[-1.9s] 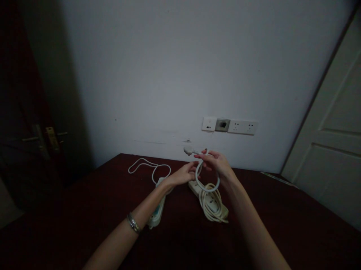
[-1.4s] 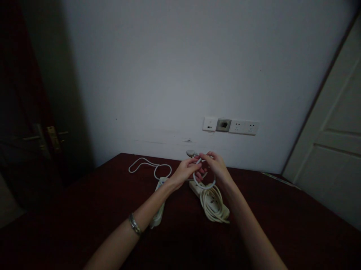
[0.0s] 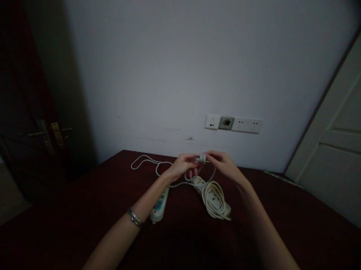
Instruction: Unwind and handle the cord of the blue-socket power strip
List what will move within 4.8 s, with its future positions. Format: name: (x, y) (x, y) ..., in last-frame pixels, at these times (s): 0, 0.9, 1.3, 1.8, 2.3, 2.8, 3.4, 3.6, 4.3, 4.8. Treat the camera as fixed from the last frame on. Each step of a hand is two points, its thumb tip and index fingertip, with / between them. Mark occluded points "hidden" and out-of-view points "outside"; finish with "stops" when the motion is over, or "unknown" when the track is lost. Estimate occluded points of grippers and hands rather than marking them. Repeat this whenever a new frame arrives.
plug and white cord of the blue-socket power strip: (202, 158) (205, 155) (199, 165) (200, 168) (199, 165) (204, 159) (209, 146) (213, 144) (227, 142) (248, 141)
left hand: (201, 167)/(203, 164) (194, 164)/(194, 169) (196, 160)/(197, 162) (199, 159)/(200, 161) (197, 158)/(198, 160) (198, 159)/(199, 160) (198, 156)/(198, 157) (199, 157)/(200, 158) (210, 166)/(212, 162) (205, 169)/(208, 170)
right hand: (205, 156)/(200, 157) (212, 161)/(207, 159) (210, 169)/(206, 166) (210, 170)/(205, 168) (207, 166)/(203, 156) (204, 161)/(204, 159) (209, 153)/(212, 151) (210, 153)/(215, 150) (221, 148)/(224, 147) (241, 145)/(245, 144)

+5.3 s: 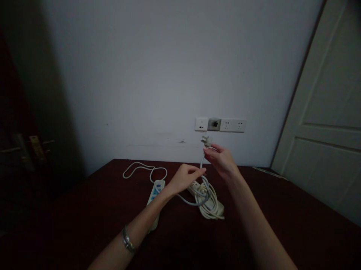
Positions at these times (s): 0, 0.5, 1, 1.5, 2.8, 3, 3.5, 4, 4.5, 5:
plug and white cord of the blue-socket power strip: (206, 141) (218, 138) (215, 135) (252, 125) (262, 152) (254, 154) (246, 159) (245, 159) (243, 166) (245, 169)
left hand: (205, 170)/(206, 178) (205, 187)/(207, 189) (197, 179)/(199, 182) (200, 182)/(198, 182) (196, 179)/(199, 193) (196, 191)/(198, 202) (197, 206)/(198, 190) (192, 203)/(194, 196) (199, 209)/(197, 219) (203, 221)/(202, 230)
right hand: (203, 149)/(205, 145) (213, 144)/(216, 141) (208, 142)/(212, 138) (239, 134)/(245, 128) (258, 153)/(266, 150) (250, 156)/(258, 152) (243, 162)/(249, 157) (242, 161)/(249, 157) (241, 167)/(247, 164) (243, 170)/(249, 167)

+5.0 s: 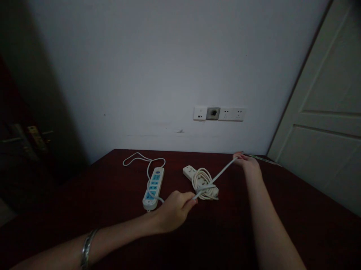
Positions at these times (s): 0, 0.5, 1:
plug and white cord of the blue-socket power strip: (239, 155) (238, 154) (248, 130)
left hand: (196, 200)/(196, 208) (193, 207)/(191, 215) (197, 183)/(193, 190)
right hand: (238, 157)/(243, 154) (239, 155)/(245, 152) (246, 134)/(252, 128)

